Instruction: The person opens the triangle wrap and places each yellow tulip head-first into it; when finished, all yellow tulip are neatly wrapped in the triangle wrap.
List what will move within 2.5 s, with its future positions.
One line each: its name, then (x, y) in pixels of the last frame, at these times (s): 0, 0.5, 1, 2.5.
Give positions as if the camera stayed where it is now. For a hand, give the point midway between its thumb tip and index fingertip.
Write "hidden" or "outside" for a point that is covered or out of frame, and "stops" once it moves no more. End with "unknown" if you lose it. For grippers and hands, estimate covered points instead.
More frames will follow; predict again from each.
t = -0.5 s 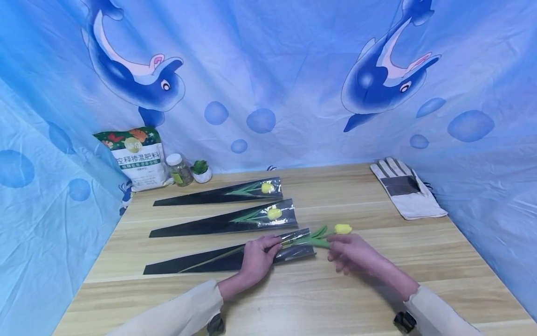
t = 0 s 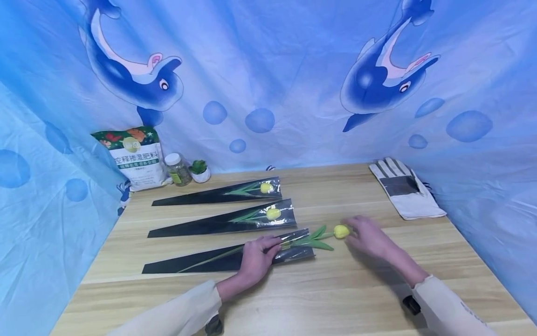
yellow tulip with green stem: (312, 241) (305, 243) (293, 245) (281, 248)
right hand: (342, 230) (332, 238) (321, 240) (315, 239)

